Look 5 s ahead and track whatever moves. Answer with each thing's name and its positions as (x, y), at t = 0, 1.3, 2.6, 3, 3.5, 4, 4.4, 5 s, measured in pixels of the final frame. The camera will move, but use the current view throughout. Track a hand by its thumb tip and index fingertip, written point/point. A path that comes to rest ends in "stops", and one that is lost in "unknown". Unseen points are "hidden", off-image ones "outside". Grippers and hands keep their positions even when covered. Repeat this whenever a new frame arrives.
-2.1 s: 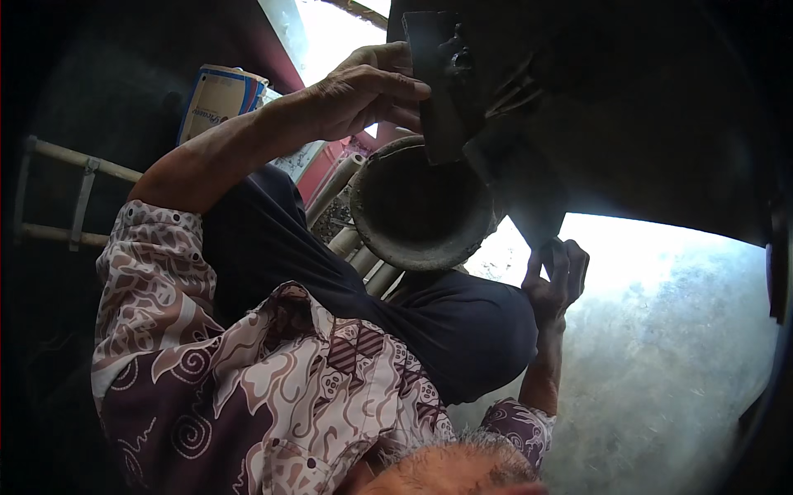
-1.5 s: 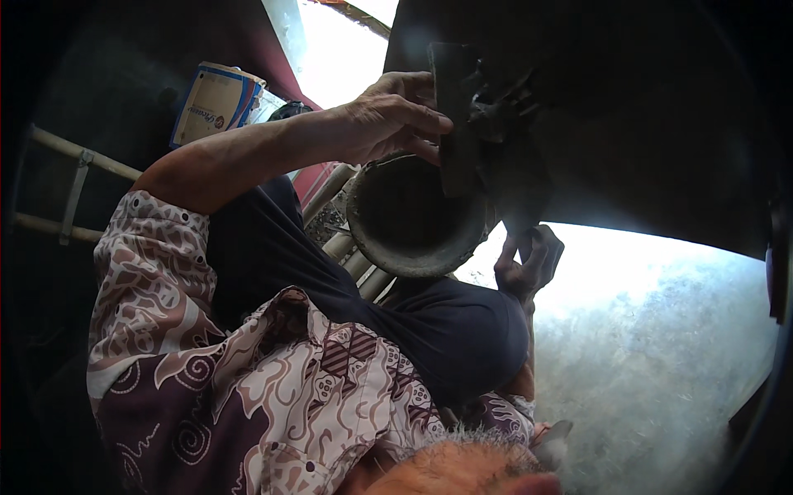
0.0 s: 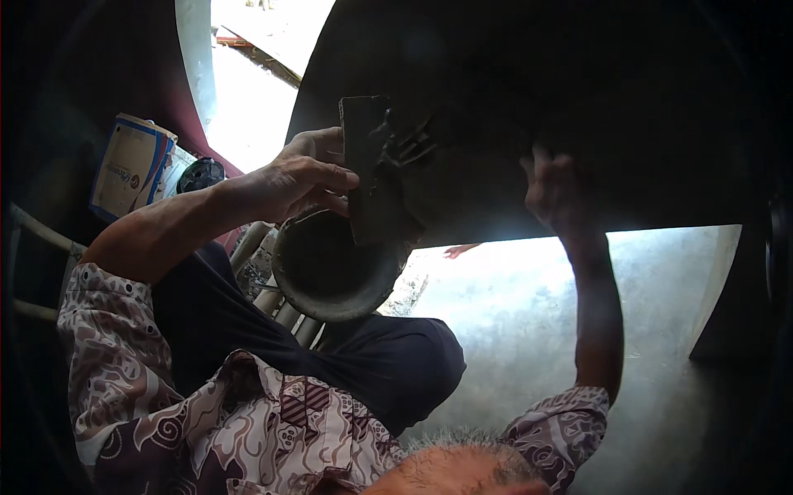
flat rectangular plastering float: (372, 170) (365, 155) (367, 179) (368, 172) (386, 168) (386, 98) (409, 91) (403, 115)
metal hand trowel: (527, 118) (584, 169) (408, 181) (428, 215) (411, 162) (437, 192) (430, 173) (441, 172)
left hand: (357, 173)/(375, 142) (354, 162)/(369, 123) (345, 173)/(375, 150) (342, 166)/(374, 142) (362, 152)/(388, 139) (375, 94)/(381, 55) (399, 116)/(403, 70) (393, 147)/(413, 89)
right hand: (533, 153)/(548, 149) (566, 227)/(567, 218) (470, 230)/(447, 233) (476, 264)/(465, 265) (411, 224)/(427, 217) (444, 254)/(455, 254) (431, 239)/(444, 237) (441, 229)/(456, 220)

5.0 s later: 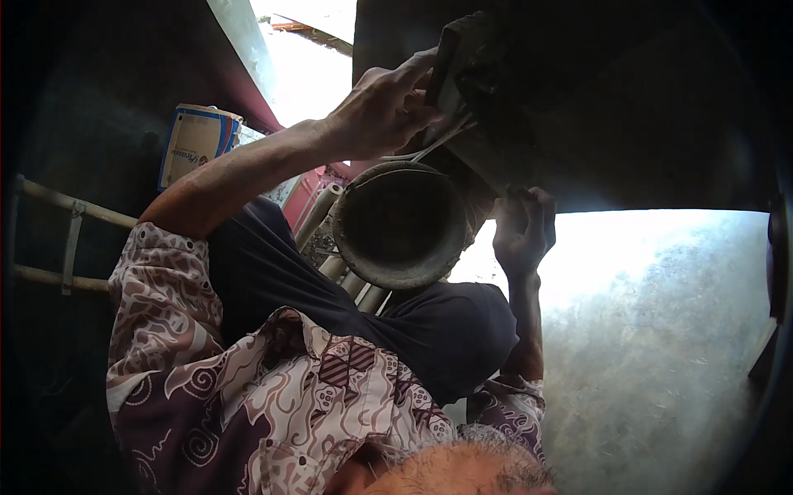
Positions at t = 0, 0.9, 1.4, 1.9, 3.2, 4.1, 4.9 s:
flat rectangular plastering float: (449, 80) (393, 94) (382, 83) (392, 71) (392, 81) (373, 81) (410, 132)
metal hand trowel: (502, 139) (529, 128) (565, 107) (533, 86) (614, 61) (559, 147) (470, 146)
left hand: (443, 113)/(454, 54) (372, 107)/(383, 66) (367, 97)/(369, 59) (380, 86)/(381, 44) (381, 90)/(380, 52) (367, 85)/(363, 54) (396, 109)/(419, 91)
right hand: (505, 198)/(519, 188) (541, 189)/(553, 179) (596, 162)/(599, 153) (564, 131)/(575, 134) (645, 111)/(656, 105) (544, 198)/(542, 197) (528, 211)/(510, 215)

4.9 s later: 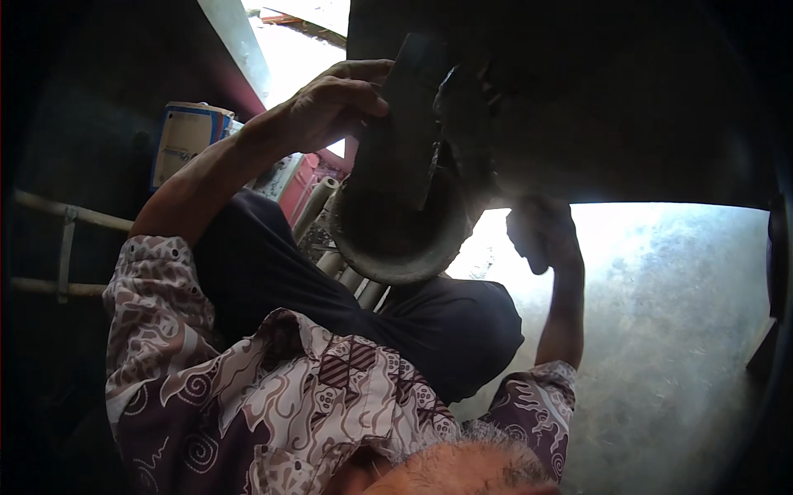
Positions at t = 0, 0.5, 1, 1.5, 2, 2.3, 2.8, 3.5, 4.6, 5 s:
flat rectangular plastering float: (404, 120) (406, 64) (424, 89) (414, 126) (396, 102) (393, 92) (401, 94) (404, 92) (382, 85) (378, 84)
metal hand trowel: (468, 134) (494, 141) (482, 126) (519, 135) (569, 105) (603, 130) (579, 90) (603, 63) (630, 67) (546, 146)
left hand: (389, 96)/(413, 76) (392, 60)/(403, 37) (418, 98)/(424, 57) (395, 139)/(415, 103) (382, 115)/(397, 75) (380, 101)/(396, 61) (390, 102)/(404, 61) (389, 104)/(404, 67) (366, 94)/(381, 64) (368, 86)/(376, 55)
right hand: (530, 202)/(511, 206) (511, 220)/(523, 212) (485, 187)/(498, 184) (528, 192)/(538, 183) (582, 165)/(584, 158) (615, 201)/(617, 193) (607, 137)/(620, 122) (598, 114)/(616, 102) (612, 127)/(596, 144) (529, 198)/(532, 191)

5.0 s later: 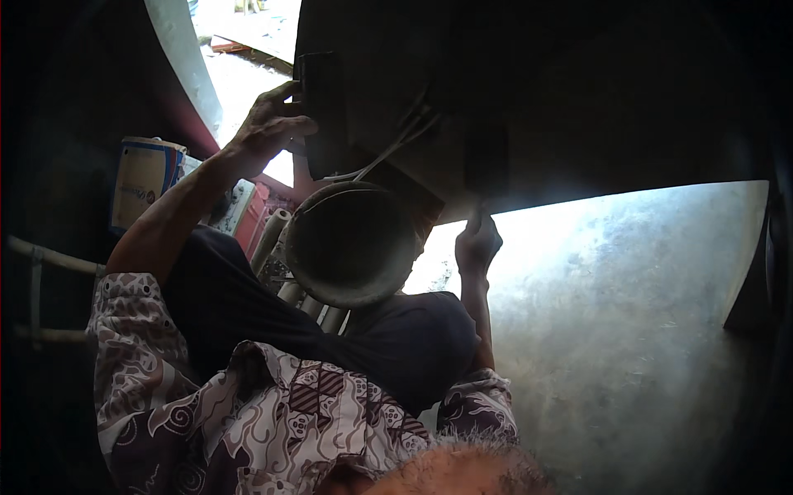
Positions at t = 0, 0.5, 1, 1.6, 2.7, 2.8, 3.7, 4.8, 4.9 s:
flat rectangular plastering float: (325, 115) (362, 159) (345, 107) (356, 114) (323, 65) (327, 65) (367, 102) (336, 146) (345, 135)
metal hand trowel: (487, 158) (393, 133) (462, 148) (420, 146) (407, 149) (407, 148) (405, 116) (405, 148) (437, 146)
left hand: (316, 118)/(323, 87) (336, 137)/(362, 122) (318, 95)/(337, 78) (343, 123)/(351, 78) (283, 58)/(304, 37) (287, 58)/(309, 33) (350, 117)/(362, 56) (309, 122)/(330, 98) (317, 113)/(343, 90)
right hand: (474, 210)/(476, 203) (449, 194)/(433, 192) (477, 212)/(475, 211) (438, 204)/(450, 199) (438, 214)/(455, 202) (435, 214)/(452, 203) (417, 167)/(431, 154) (476, 199)/(460, 206) (492, 205)/(480, 213)

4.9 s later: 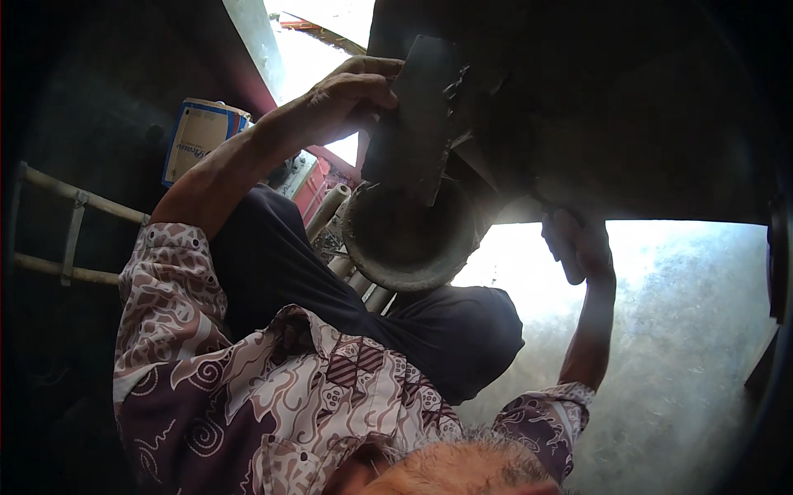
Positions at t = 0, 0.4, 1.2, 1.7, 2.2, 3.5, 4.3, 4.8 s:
flat rectangular plastering float: (415, 119) (445, 129) (420, 90) (435, 103) (436, 139) (391, 80) hidden hidden
metal hand trowel: (506, 142) (465, 85) (499, 157) (486, 141) (496, 131) (552, 98) (492, 199) (454, 207)
left hand: (388, 93)/(415, 74) (408, 99)/(436, 90) (405, 74)/(418, 64) (427, 110)/(434, 71) (426, 144)/(440, 113) (385, 72)/(385, 46) (385, 55)/(371, 37) (384, 50)/(376, 39)
right hand: (554, 210)/(541, 216) (469, 154)/(482, 145) (511, 223)/(520, 224) (494, 200)/(506, 197) (504, 188)/(514, 184) (574, 172)/(579, 169) (541, 241)/(537, 235) (478, 228)/(480, 221)

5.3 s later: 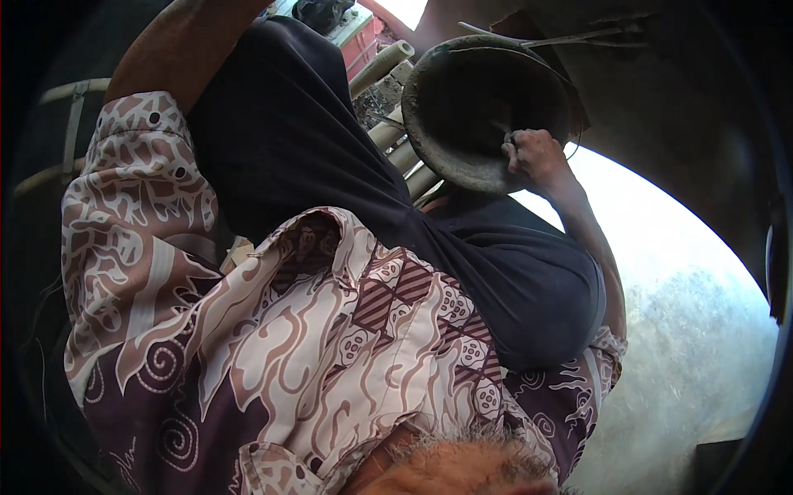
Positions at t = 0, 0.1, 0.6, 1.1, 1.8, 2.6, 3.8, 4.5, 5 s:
flat rectangular plastering float: hidden hidden hidden hidden outside outside (555, 61) outside outside
metal hand trowel: (481, 111) (477, 112) (465, 120) (467, 140) (478, 136) (565, 101) (608, 70) (665, 118) (609, 66)
left hand: outside outside outside outside outside outside (540, 5)/(583, 16) unknown
right hand: (508, 147)/(513, 149) (508, 147)/(515, 153) (513, 146)/(517, 161) (532, 167)/(525, 188) (539, 171)/(532, 189) (569, 180)/(569, 166) (648, 171)/(620, 153) (638, 181)/(648, 177) (600, 141)/(617, 147)

